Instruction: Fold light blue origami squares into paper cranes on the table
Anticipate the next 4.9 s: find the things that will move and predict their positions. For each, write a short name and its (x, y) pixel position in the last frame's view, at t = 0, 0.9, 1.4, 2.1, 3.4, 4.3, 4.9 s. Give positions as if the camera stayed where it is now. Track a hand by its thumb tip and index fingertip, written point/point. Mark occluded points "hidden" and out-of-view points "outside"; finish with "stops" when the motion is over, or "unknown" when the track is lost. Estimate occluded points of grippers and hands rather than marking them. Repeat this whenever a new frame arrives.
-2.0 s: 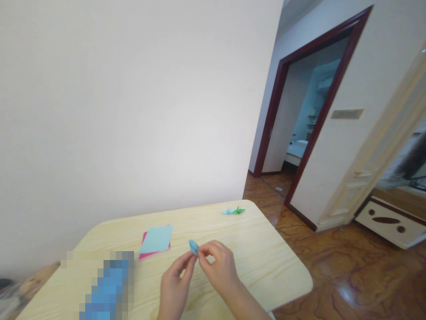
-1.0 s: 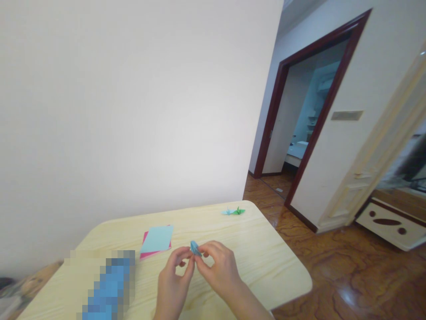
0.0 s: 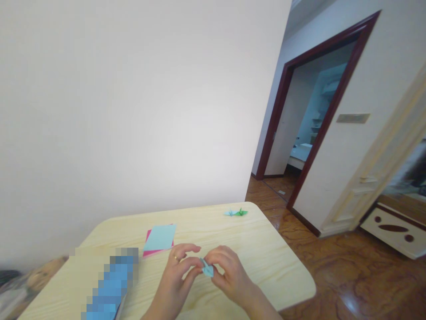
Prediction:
light blue paper crane: (208, 269) (201, 263) (201, 257) (199, 259) (199, 273) (198, 265) (198, 264)
left hand: (201, 265)/(203, 269) (203, 260)/(200, 261) (202, 260)/(196, 256) (198, 259)/(200, 261) (193, 269)/(199, 272) (193, 269)/(197, 273) (192, 270)/(193, 265)
right hand: (211, 268)/(205, 268) (203, 259)/(204, 257) (204, 258)/(205, 252) (202, 258)/(203, 258) (202, 266)/(199, 272) (202, 269)/(202, 268) (202, 270)/(203, 268)

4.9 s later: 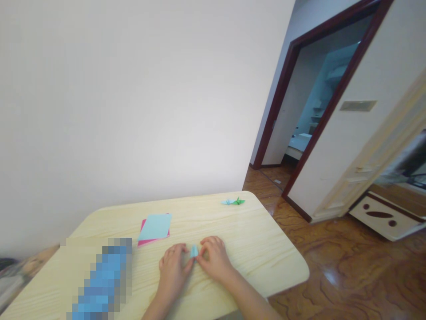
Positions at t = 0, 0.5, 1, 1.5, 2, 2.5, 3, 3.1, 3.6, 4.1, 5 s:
light blue paper crane: (194, 252) (193, 254) (193, 257) (194, 256) (187, 253) (189, 245) (190, 248) (192, 251) (197, 266) (195, 270) (192, 248)
left hand: (188, 257)/(190, 253) (188, 261)/(192, 251) (189, 270)/(197, 255) (183, 280)/(197, 256) (175, 268)/(180, 260) (179, 257)/(182, 249) (188, 257)/(188, 252) (187, 259)/(189, 254) (185, 272)/(194, 271) (184, 274)/(191, 277) (191, 255)/(186, 252)
right hand: (198, 257)/(199, 256) (196, 258)/(197, 251) (195, 257)/(198, 252) (195, 261)/(196, 259) (191, 261)/(192, 261) (192, 253)/(192, 251) (196, 255)/(193, 252) (197, 255)/(193, 254) (201, 264)/(196, 270) (200, 266)/(195, 271) (198, 252)/(199, 247)

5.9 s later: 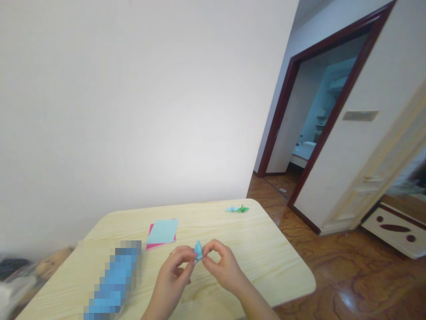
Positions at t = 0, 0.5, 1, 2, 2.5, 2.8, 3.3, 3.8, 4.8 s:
light blue paper crane: (198, 251) (197, 254) (195, 256) (196, 250) (195, 252) (196, 255) (196, 258) (196, 262) (195, 257)
left hand: (195, 261)/(196, 260) (195, 262)/(197, 258) (194, 262)/(193, 260) (194, 257)/(196, 251) (195, 258)/(197, 253) (197, 260)/(199, 254) (194, 261)/(195, 257) (199, 266)/(197, 260) (194, 260)/(195, 263)
right hand: (205, 257)/(203, 258) (204, 259)/(199, 263) (204, 259)/(201, 252) (199, 255)/(197, 257) (200, 255)/(202, 254) (201, 258)/(201, 257) (201, 258)/(199, 257) (203, 262)/(200, 266) (197, 259)/(199, 261)

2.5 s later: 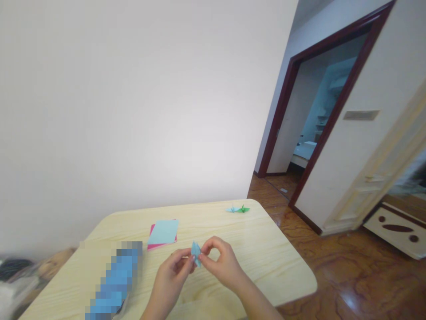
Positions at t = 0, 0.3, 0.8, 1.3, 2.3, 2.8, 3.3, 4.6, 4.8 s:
light blue paper crane: (196, 252) (197, 255) (197, 258) (197, 262) (196, 257) (198, 266) (195, 270) (191, 274) (190, 272)
left hand: (196, 258)/(198, 253) (198, 260)/(199, 254) (195, 261)/(196, 257) (199, 266)/(198, 260) (194, 260)/(195, 263) (198, 264)/(199, 270) (196, 268)/(196, 273) (196, 263)/(196, 268) (195, 260)/(195, 265)
right hand: (201, 255)/(203, 254) (202, 258)/(202, 257) (201, 258)/(200, 257) (204, 262)/(201, 266) (198, 259)/(200, 261) (204, 254)/(199, 254) (203, 260)/(199, 259) (200, 262)/(198, 266) (199, 259)/(197, 265)

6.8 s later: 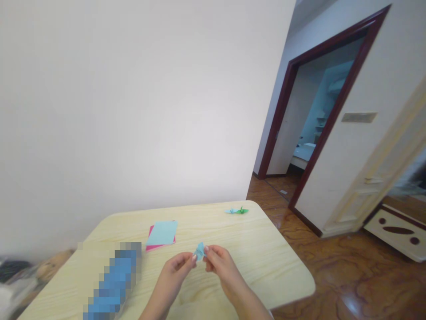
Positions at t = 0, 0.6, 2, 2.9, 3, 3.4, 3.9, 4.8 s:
light blue paper crane: (200, 252) (204, 248) (252, 217) (251, 205) (250, 205) (247, 208) stops
left hand: (197, 256)/(199, 263) (197, 247)/(196, 259) (232, 222)/(231, 226) (227, 224)/(227, 224) (226, 225)/(227, 225) (226, 225)/(228, 225) (226, 225)/(228, 225) (174, 246)/(174, 236)
right hand: (205, 246)/(202, 258) (213, 244)/(214, 251) (257, 219)/(255, 221) (255, 207)/(253, 208) (254, 206)/(252, 207) (251, 209)/(250, 211) (251, 212)/(249, 212) (213, 233)/(209, 235)

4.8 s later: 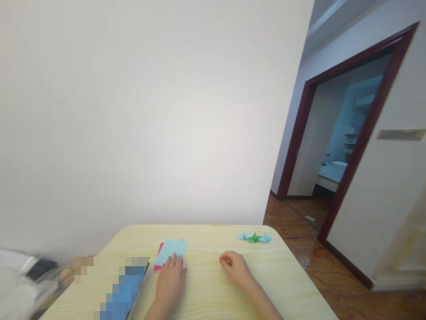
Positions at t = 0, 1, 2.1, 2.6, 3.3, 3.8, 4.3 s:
light blue origami sheet: (171, 252) (192, 250) (214, 257) (206, 257) (217, 264) stops
left hand: (181, 269)/(182, 257) (192, 259)/(193, 261) (205, 258)/(203, 264) (207, 261)/(204, 254) (212, 267)/(208, 264) (211, 264)/(211, 264) (212, 265)/(212, 267)
right hand: (223, 260)/(219, 262) (214, 266)/(214, 247) (222, 255)/(222, 253) (222, 271)/(211, 261) (218, 257)/(221, 260) (216, 260)/(216, 263) (216, 261)/(216, 264)

